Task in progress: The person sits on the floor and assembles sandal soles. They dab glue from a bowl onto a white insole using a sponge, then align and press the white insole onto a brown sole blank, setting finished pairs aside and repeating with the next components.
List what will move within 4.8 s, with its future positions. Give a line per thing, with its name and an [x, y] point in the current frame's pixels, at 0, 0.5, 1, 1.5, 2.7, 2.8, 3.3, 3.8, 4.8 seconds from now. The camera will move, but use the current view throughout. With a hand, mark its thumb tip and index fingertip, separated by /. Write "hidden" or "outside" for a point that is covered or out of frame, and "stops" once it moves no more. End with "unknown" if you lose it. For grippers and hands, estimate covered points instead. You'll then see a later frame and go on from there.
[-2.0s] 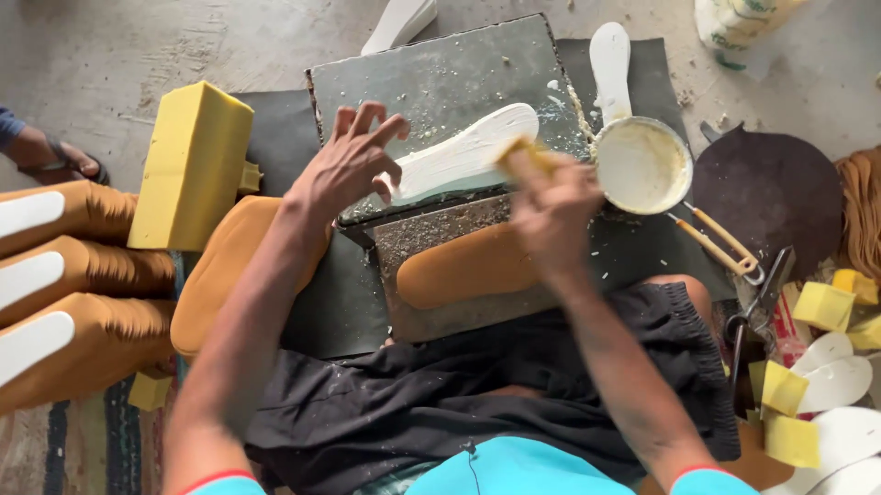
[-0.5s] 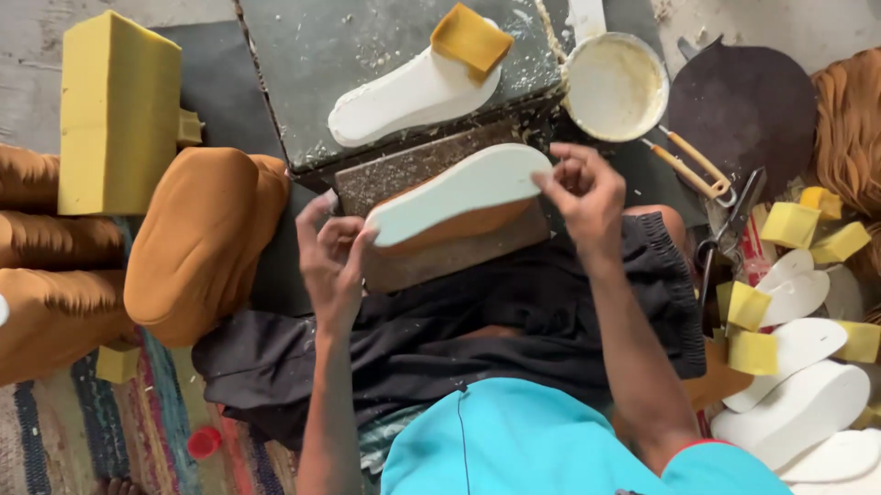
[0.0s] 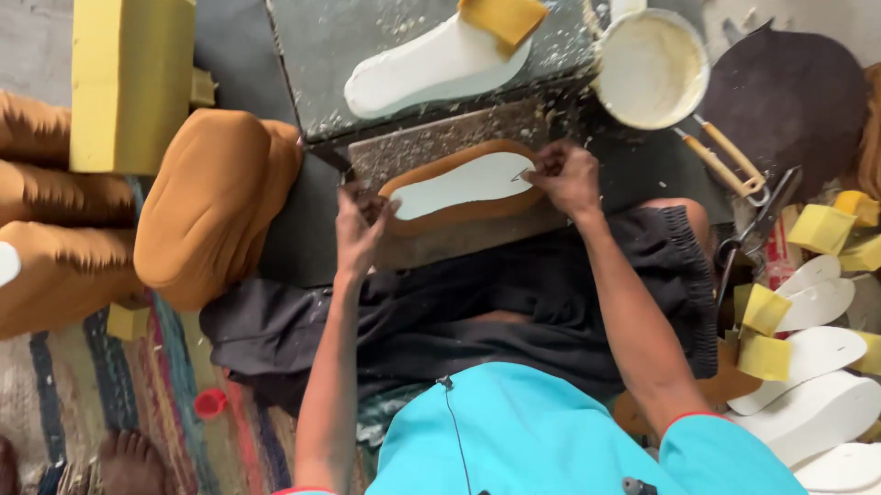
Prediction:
yellow glue sponge: [502, 16] [502, 16] [502, 16] [502, 16] [502, 16] [502, 16] [502, 16] [502, 16] [656, 66]
white insole: [434, 65] [434, 65] [434, 65] [434, 65] [434, 65] [434, 65] [434, 65] [434, 65] [465, 37]
brown sole blank: [201, 203] [201, 203] [201, 203] [201, 203] [423, 266] [444, 255] [470, 174] [467, 186] [479, 172]
left hand: [394, 207]/[364, 189] [402, 203]/[378, 190] [402, 204]/[401, 169] [148, 254]/[143, 257] [333, 282]/[326, 267] [350, 273]/[349, 257] [379, 210]/[373, 199] [389, 202]/[378, 199] [385, 107]/[376, 56]
right hand: [525, 174]/[541, 158] [520, 217]/[496, 187] [519, 209]/[498, 184] [476, 381]/[474, 373] [500, 262]/[497, 247] [531, 233]/[529, 224] [543, 166]/[547, 154] [530, 172]/[547, 169] [648, 89]/[649, 72]

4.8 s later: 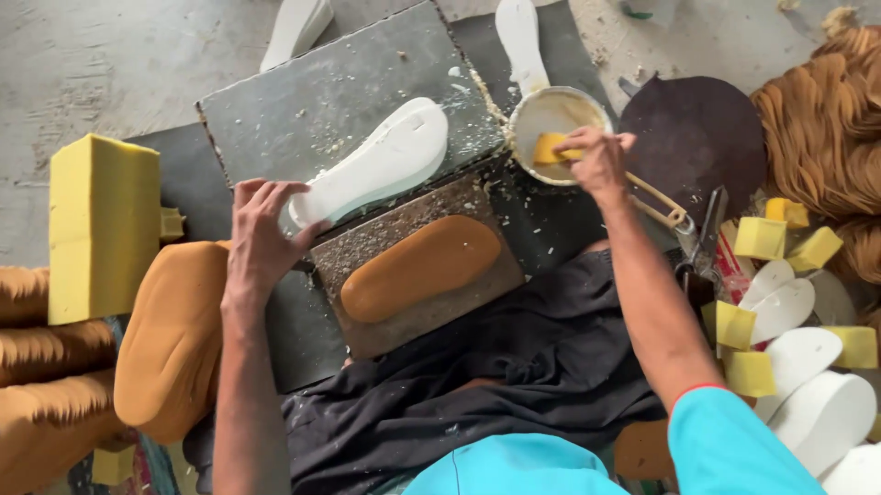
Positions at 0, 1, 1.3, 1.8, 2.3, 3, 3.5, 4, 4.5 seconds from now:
yellow glue sponge: [553, 148] [321, 171] [418, 102] [385, 159] [346, 226] [410, 121] [368, 138] [348, 198] [348, 198]
white insole: [374, 165] [373, 147] [362, 169] [390, 160] [362, 165] [358, 171] [255, 219] [333, 328] [406, 273]
left hand: [325, 228]/[307, 191] [333, 239]/[318, 218] [340, 166]/[326, 151] [416, 123]/[446, 74] [321, 201]/[327, 161] [312, 238]/[307, 224] [207, 284]/[204, 275] [248, 377]/[236, 372] [332, 310]/[304, 290]
right hand: [567, 158]/[561, 145] [389, 189]/[376, 160] [446, 124]/[432, 94] [332, 269]/[320, 244] [372, 249]/[353, 209] [440, 138]/[419, 112] [408, 147]/[402, 106] [424, 265]/[417, 237] [481, 234]/[487, 218]

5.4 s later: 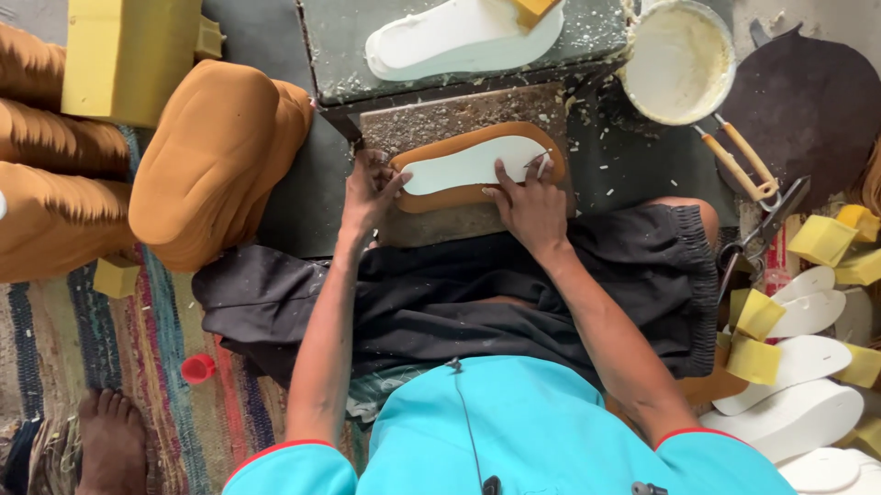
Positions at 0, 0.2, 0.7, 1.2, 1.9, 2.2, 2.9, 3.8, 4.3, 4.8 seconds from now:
yellow glue sponge: [537, 8] [537, 8] [537, 8] [537, 8] [537, 8] [537, 8] [537, 8] [537, 8] outside [668, 117]
white insole: [475, 165] [476, 164] [469, 148] [469, 148] [469, 148] [469, 148] hidden hidden hidden hidden
brown sole blank: [202, 155] [202, 155] [202, 155] [202, 155] [203, 139] [259, 130] [469, 132] [463, 140] stops
white insole: [461, 37] [461, 37] [461, 37] [461, 37] [461, 37] [461, 37] [461, 37] [461, 37] outside outside
left hand: [407, 174]/[382, 156] [409, 174]/[382, 157] [330, 135]/[331, 134] [184, 89]/[160, 102] [190, 97]/[176, 92] [276, 121]/[275, 108] [379, 149]/[377, 127] [379, 154]/[366, 140] [395, 43]/[365, 12] [411, 73]/outside
right hand: [491, 190]/[495, 161] [490, 190]/[498, 159] [549, 179]/[552, 171] [623, 180]/[615, 188] [610, 170]/[604, 174] [516, 200]/[543, 166] [548, 120]/[553, 111] [529, 121]/[554, 106] outside [672, 144]/[661, 119]

